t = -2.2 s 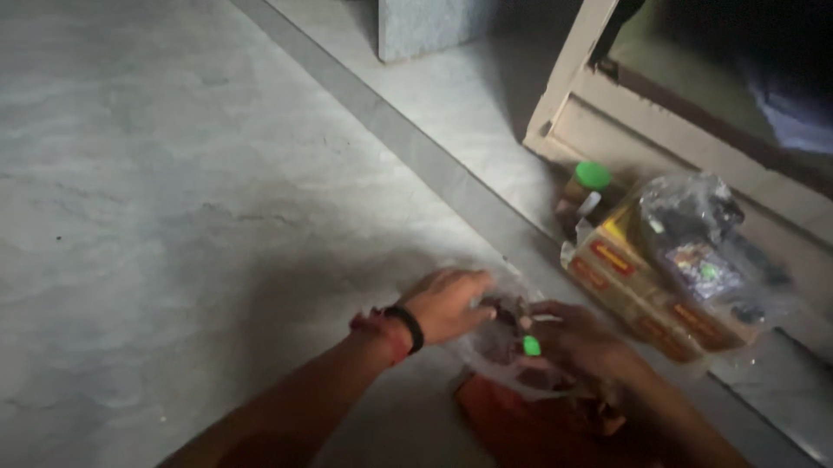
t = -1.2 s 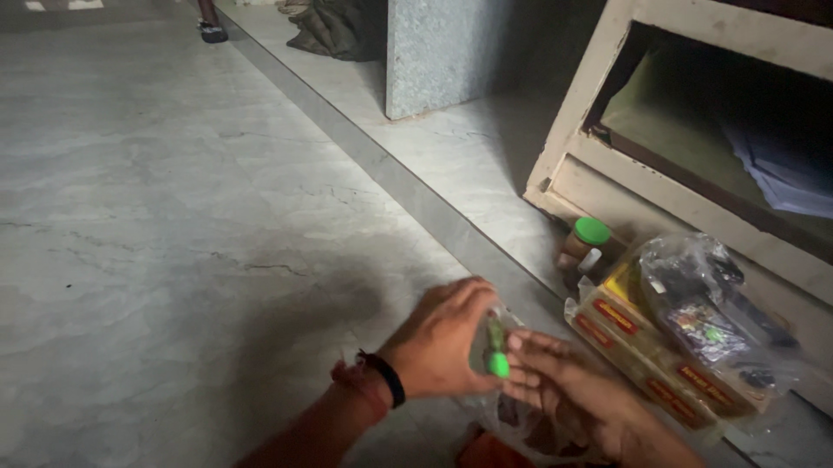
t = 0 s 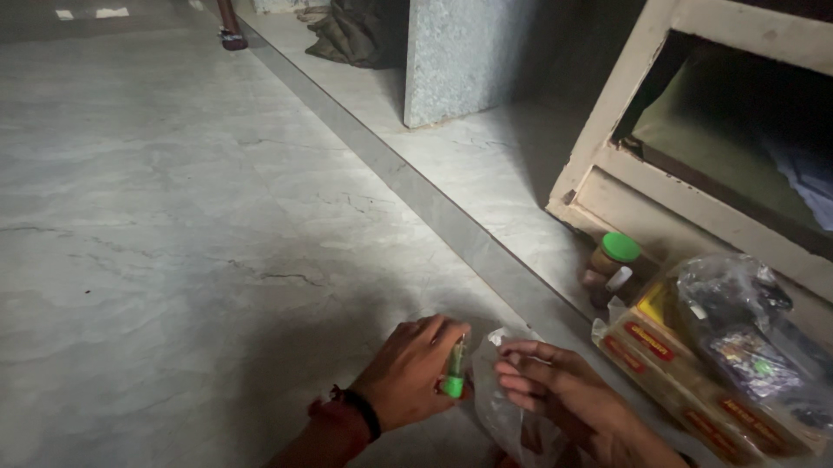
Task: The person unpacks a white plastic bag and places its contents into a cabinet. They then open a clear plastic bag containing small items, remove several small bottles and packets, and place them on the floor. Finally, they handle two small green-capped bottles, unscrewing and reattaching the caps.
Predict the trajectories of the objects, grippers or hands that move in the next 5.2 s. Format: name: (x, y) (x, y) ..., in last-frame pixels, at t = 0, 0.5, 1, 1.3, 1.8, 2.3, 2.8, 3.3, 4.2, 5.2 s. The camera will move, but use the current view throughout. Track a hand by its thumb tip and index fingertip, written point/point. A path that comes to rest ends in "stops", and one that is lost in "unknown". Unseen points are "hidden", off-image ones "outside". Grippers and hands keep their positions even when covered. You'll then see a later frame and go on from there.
clear plastic bag: (505, 403) (505, 400) (506, 401) (510, 381) (506, 351) (515, 378) (518, 371) (528, 373) (545, 401) (523, 386)
small green-capped bottle: (456, 371) (406, 380) (402, 385) (410, 373) stops
small green-capped bottle: hidden hidden hidden hidden hidden hidden hidden hidden (524, 373) (438, 357)
left hand: (461, 399)/(461, 333) (401, 381)/(413, 343) (395, 404)/(404, 347) (398, 381)/(400, 332) (614, 377)/(634, 363) (488, 399)/(484, 401) (486, 382)/(492, 380) (511, 371)/(510, 369) (523, 375)/(516, 360) (439, 359)/(429, 356)
right hand: (513, 354)/(504, 352) (518, 369)/(510, 361) (531, 385)/(521, 378) (536, 380)/(524, 383) (537, 383)/(529, 367) (533, 398)/(525, 385) (522, 405)/(525, 388) (529, 384)/(524, 380) (539, 385)/(528, 368) (527, 386)/(510, 363)

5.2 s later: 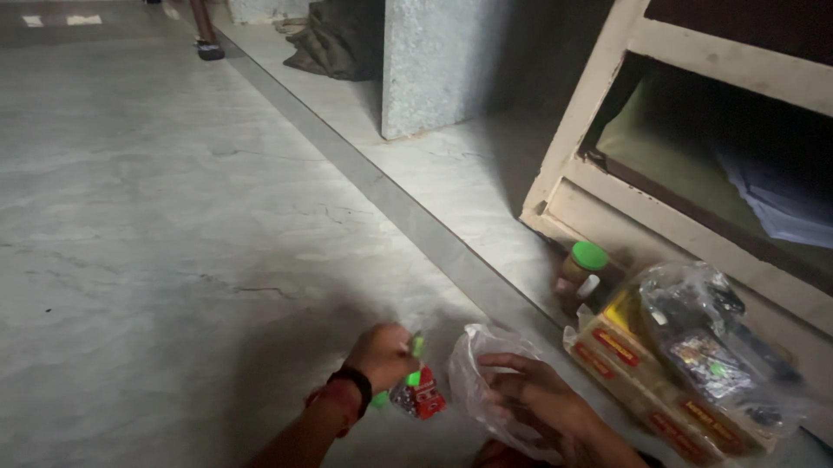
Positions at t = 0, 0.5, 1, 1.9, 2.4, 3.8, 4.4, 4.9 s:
clear plastic bag: (495, 387) (489, 387) (491, 387) (515, 385) (511, 383) (523, 419) (517, 419) (519, 426)
small green-capped bottle: (414, 361) (384, 388) stops
small dark bottle: hidden hidden hidden hidden hidden (509, 394) (481, 387) (482, 390)
left hand: (415, 363)/(405, 361) (387, 383)/(382, 373) (401, 369)/(392, 365) (462, 390)/(478, 371) (469, 390)/(485, 365) (510, 392)/(496, 390) (486, 406)/(482, 392) (486, 409)/(488, 393)
right hand: (497, 387)/(482, 365) (483, 389)/(471, 366) (487, 393)/(473, 370) (519, 386)/(508, 380) (503, 405)/(494, 381) (520, 383)/(514, 365) (537, 371)/(527, 365) (515, 374)/(502, 368)

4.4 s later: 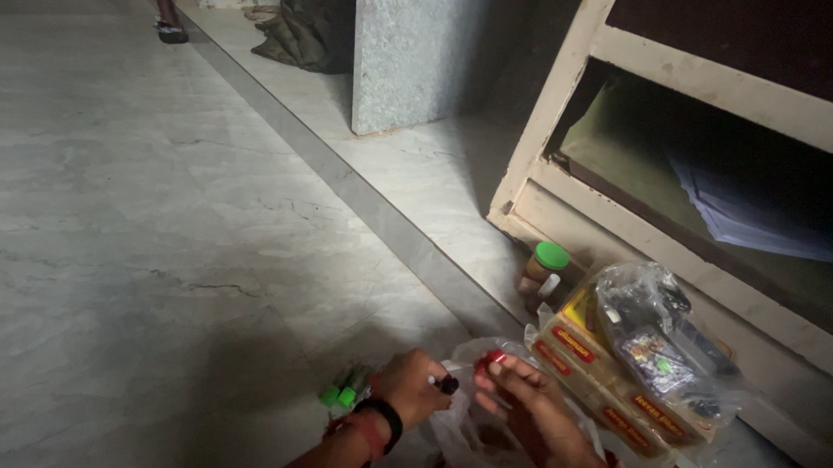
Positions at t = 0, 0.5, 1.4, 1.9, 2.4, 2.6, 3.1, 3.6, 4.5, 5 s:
clear plastic bag: (479, 416) (481, 424) (483, 419) (472, 416) (470, 426) (467, 408) (478, 391) (477, 387) (475, 389) (481, 399)
small dark bottle: (445, 385) (446, 388) (440, 356) (422, 359) (423, 364) (410, 356) (409, 353) (401, 349) (401, 343) (413, 343)
small red pointed tube: (489, 363) (470, 364) (478, 363) (469, 372) (452, 382) (443, 376) (442, 367) (435, 362) (437, 355) (456, 359)
left hand: (449, 404)/(446, 390) (449, 408)/(452, 391) (453, 366)/(454, 372) (434, 369)/(433, 379) (456, 378)/(443, 394) (442, 358)/(435, 375) (442, 353)/(432, 366) (428, 348)/(428, 357) (432, 342)/(425, 356) (449, 337)/(446, 353)
right hand: (500, 369)/(491, 363) (478, 372)/(466, 366) (490, 377)/(481, 364) (475, 388)/(474, 371) (460, 395)/(457, 374) (468, 406)/(468, 410) (441, 409)/(440, 407) (437, 399)/(435, 386) (444, 396)/(453, 393) (464, 386)/(471, 382)

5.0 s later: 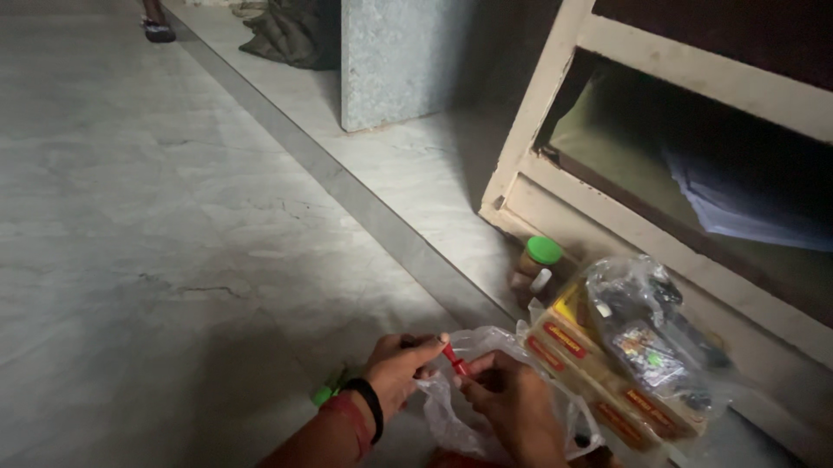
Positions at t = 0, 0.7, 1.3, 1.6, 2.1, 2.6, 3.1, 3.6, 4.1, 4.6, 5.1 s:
clear plastic bag: (479, 396) (482, 413) (471, 419) (481, 405) (477, 398) (480, 324) (501, 226) (569, 147) (474, 164) (497, 168) (467, 247)
small dark bottle: (409, 342) (423, 344) (422, 357) (421, 366) (422, 363) hidden hidden hidden hidden hidden hidden
small red pointed tube: (453, 358) (469, 356) (463, 359) (440, 357) (434, 360) (436, 314) (437, 263) (485, 262) (442, 284) (418, 277) (405, 257)
left hand: (445, 335)/(442, 351) (462, 345)/(464, 355) (458, 327)/(461, 351) (438, 327)/(434, 350) (441, 324)/(434, 355) (463, 401)/(458, 392) (447, 270)/(430, 259) (496, 266)/(478, 241) (446, 293)/(435, 271) (430, 281)/(407, 272) (400, 219)/(395, 249)
right hand: (462, 384)/(469, 379) (467, 372)/(474, 370) (482, 356)/(478, 366) (497, 366)/(503, 338) (517, 405)/(538, 376) (529, 365)/(536, 333) (523, 292)/(534, 271) (499, 249)/(500, 221) (525, 260)/(514, 257) (518, 271)/(504, 267) (526, 240)/(520, 226)

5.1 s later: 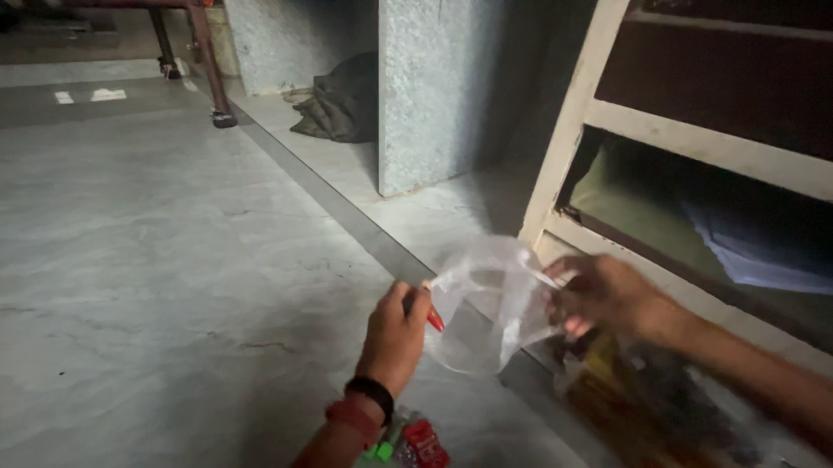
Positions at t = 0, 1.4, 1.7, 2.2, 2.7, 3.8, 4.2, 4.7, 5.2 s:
clear plastic bag: (488, 306) (514, 330) (523, 327) (551, 318) (518, 340) (496, 372) (494, 373) (514, 399) (500, 409)
small dark bottle: hidden (450, 342) (451, 335) hidden hidden (413, 370) (432, 374) (454, 378) (483, 375)
small red pointed tube: (433, 317) (486, 313) (505, 351) (501, 357) (498, 361) hidden hidden hidden hidden
left hand: (428, 285)/(425, 310) (450, 320)/(458, 332) (455, 318)/(466, 311) (511, 350)/(520, 330) (460, 322)/(463, 305) (425, 341)/(430, 336) (436, 351)/(441, 344) (445, 363)/(456, 362) (451, 368)/(458, 358)
right hand: (542, 297)/(536, 284) (483, 336)/(489, 308) (512, 369)/(506, 349) (490, 345)/(475, 360) (495, 376)/(497, 360) (467, 399)/(462, 370) (484, 408)/(483, 399) (457, 391)/(457, 363) (472, 396)/(467, 370)

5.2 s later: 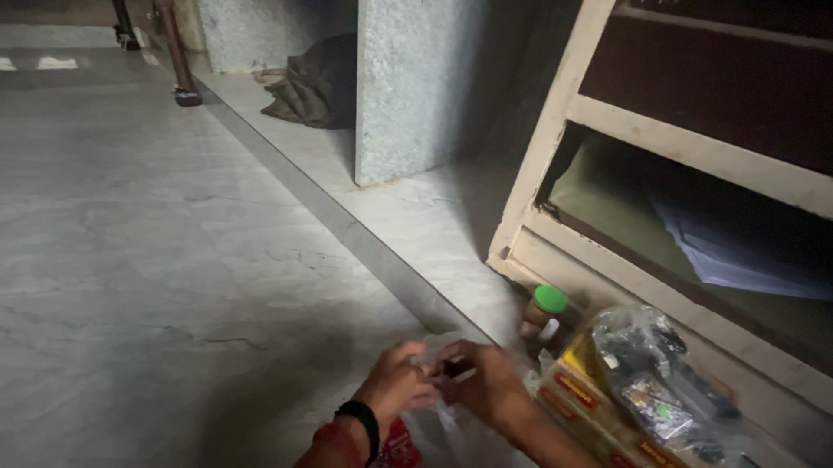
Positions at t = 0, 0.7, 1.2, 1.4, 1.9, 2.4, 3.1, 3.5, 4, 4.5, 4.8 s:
clear plastic bag: (469, 403) (453, 372) (443, 372) (439, 364) (437, 338) (433, 347) (424, 342) (430, 356) (435, 375) stops
small red packet: (398, 447) (398, 447) (398, 447) (398, 447) (398, 447) (384, 424) (423, 358) (416, 352) (436, 361) (435, 362) (437, 378)
small dark bottle: (453, 369) (437, 374) (422, 380) hidden hidden hidden hidden hidden hidden hidden hidden
left hand: (420, 362)/(427, 351) (395, 371)/(411, 342) (385, 359)/(394, 323) (379, 343)/(382, 303) (388, 339)/(385, 299) (380, 342)/(378, 307) (367, 353)/(376, 313) (379, 350)/(385, 308) (381, 353)/(394, 318) (371, 345)/(382, 310) (362, 340)/(382, 324)
right hand: (441, 390)/(436, 363) (442, 383)/(437, 379) (421, 396)/(424, 380) (437, 368)/(434, 356) (421, 349)/(415, 340) (385, 441)/(394, 409) (418, 380)/(422, 353) (417, 371)/(423, 356) (432, 370)/(436, 369) (434, 369)/(438, 359) (412, 433)/(401, 417)

